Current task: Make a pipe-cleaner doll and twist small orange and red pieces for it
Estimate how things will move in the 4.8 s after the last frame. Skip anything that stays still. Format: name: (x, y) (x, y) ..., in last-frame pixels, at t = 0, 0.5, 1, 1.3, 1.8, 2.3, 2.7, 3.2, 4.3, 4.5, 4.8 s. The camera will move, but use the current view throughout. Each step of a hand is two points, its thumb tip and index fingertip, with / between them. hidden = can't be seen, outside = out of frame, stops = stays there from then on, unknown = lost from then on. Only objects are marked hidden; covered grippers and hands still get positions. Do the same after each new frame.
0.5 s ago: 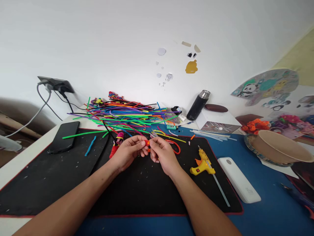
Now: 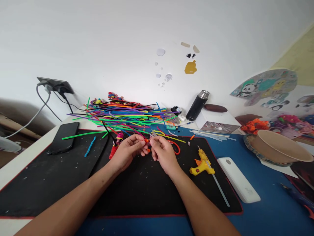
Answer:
right hand: (151, 139)/(150, 143) (148, 144)/(146, 144) (148, 147)/(145, 147) (149, 146)/(145, 148) (149, 146)/(145, 149) (149, 146)/(146, 150) (148, 145)/(146, 148) (146, 145)/(146, 146) (148, 147)/(145, 151) (148, 147)/(145, 151) (147, 145)/(146, 147)

